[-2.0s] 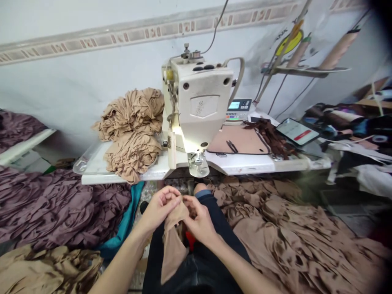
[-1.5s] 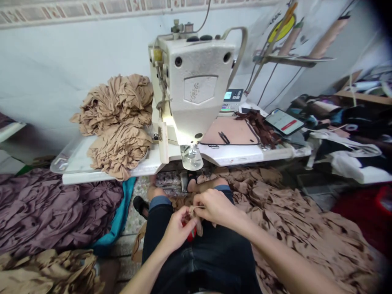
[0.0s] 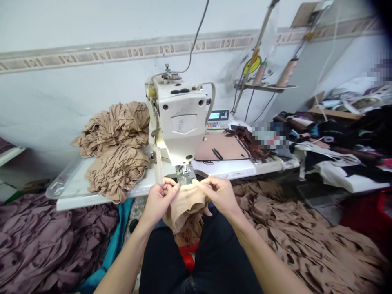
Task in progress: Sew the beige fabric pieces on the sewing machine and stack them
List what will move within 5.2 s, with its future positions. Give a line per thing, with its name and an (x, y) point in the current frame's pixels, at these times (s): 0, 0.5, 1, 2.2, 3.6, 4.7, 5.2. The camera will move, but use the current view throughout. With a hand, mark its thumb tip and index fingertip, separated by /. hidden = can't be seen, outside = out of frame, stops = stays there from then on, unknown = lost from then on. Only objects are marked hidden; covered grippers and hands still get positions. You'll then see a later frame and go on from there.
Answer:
beige fabric piece: (187, 204) (190, 193) (182, 196) (193, 241) (192, 191) (206, 210) hidden
left hand: (180, 185)/(176, 188) (182, 171)/(176, 172) (167, 185)/(163, 187) (188, 227)/(187, 230) (182, 172)/(176, 172) (95, 172)/(100, 172) unknown
right hand: (196, 182)/(200, 191) (199, 169)/(205, 180) (211, 194)/(209, 201) (196, 227)/(202, 234) (199, 170)/(200, 178) (230, 217)/(229, 216) (228, 220)/(231, 231)

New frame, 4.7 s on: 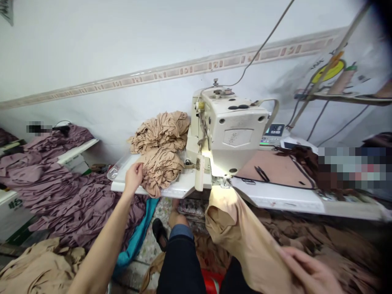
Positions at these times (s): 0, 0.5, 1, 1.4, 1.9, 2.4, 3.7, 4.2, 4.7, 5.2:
beige fabric piece: hidden hidden (154, 189) (211, 249) (236, 264) (224, 242) (233, 209) (219, 213) (216, 214) (225, 293)
right hand: (277, 253)/(275, 253) (273, 257)/(276, 274) (191, 255)/(193, 250) (203, 245)/(210, 261) (231, 249)/(234, 259) (233, 229)/(236, 243) (244, 184)/(244, 194) (246, 216)/(241, 225) (220, 214)/(214, 211) (227, 287)/outside

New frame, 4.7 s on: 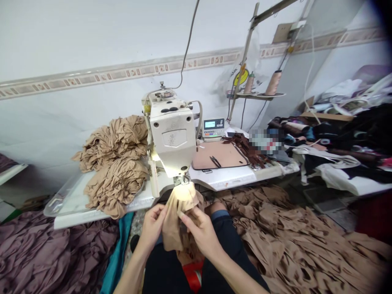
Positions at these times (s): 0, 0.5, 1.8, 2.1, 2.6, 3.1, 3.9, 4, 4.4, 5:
beige fabric piece: (181, 214) (197, 289) (187, 215) (189, 206) (189, 219) (202, 217) hidden hidden hidden hidden
beige fabric piece: hidden hidden hidden hidden hidden hidden (175, 247) (178, 250) (198, 258) (189, 232)
left hand: (168, 207)/(170, 215) (203, 271)/(198, 273) (178, 192)/(173, 194) (178, 183)/(172, 183) (169, 193)/(170, 193) (92, 190)/(94, 187) (170, 225)/(170, 222) (174, 236)/(175, 234) (190, 256)/(189, 264) (176, 220)/(182, 222)
right hand: (181, 214)/(179, 212) (198, 282)/(208, 282) (197, 186)/(200, 195) (197, 180)/(199, 188) (207, 212)/(212, 227) (220, 228)/(219, 228) (168, 262)/(171, 253) unknown

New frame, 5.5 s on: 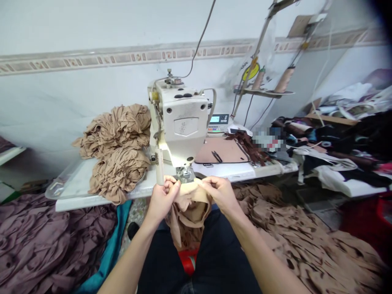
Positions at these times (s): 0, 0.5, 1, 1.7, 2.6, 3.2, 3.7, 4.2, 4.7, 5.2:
beige fabric piece: (190, 208) (192, 194) (177, 200) (200, 243) (188, 230) (194, 201) (195, 195) (198, 210) (207, 212) hidden
left hand: (180, 182)/(176, 185) (184, 172)/(176, 172) (161, 188)/(158, 190) (185, 223)/(185, 219) (179, 218)/(183, 212) (181, 185)/(178, 192) (183, 172)/(177, 174) (153, 183)/(153, 181) (111, 172)/(113, 169) (112, 164)/(108, 165)
right hand: (197, 181)/(200, 188) (199, 172)/(203, 181) (205, 200)/(204, 211) (196, 237)/(218, 237) (194, 213)/(198, 223) (199, 182)/(200, 190) (202, 173)/(201, 179) (215, 209)/(217, 223) (226, 217)/(226, 220) unknown

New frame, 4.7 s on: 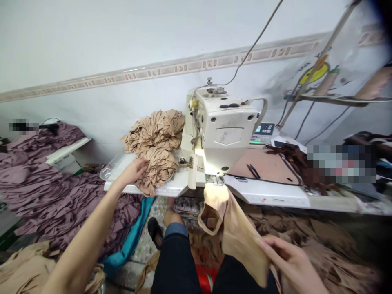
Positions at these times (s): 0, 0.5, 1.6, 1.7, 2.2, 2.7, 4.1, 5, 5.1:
beige fabric piece: hidden (153, 168) (218, 262) (218, 260) (217, 269) (214, 243) (214, 238) (219, 220) (218, 215)
left hand: (147, 166)/(148, 163) (152, 159)/(148, 160) (216, 246)/(212, 253) (214, 242)/(210, 248) (210, 241)/(204, 249) (190, 269)/(185, 269) (205, 225)/(209, 223) (210, 194)/(206, 203) (211, 190)/(204, 194)

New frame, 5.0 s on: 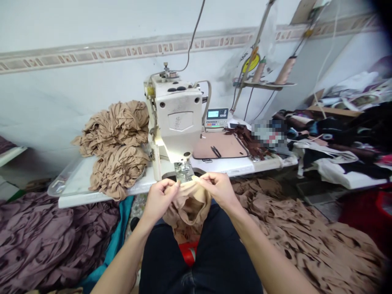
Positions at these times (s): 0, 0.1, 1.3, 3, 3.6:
beige fabric piece: (189, 204) (188, 199) (174, 191) (193, 218) (190, 203)
left hand: (179, 183)/(177, 191) (180, 178)/(174, 184) (160, 180)/(160, 185) (178, 206)/(184, 200) (178, 184)/(179, 191)
right hand: (195, 177)/(200, 186) (196, 173)/(200, 182) (178, 197)/(175, 193) unknown

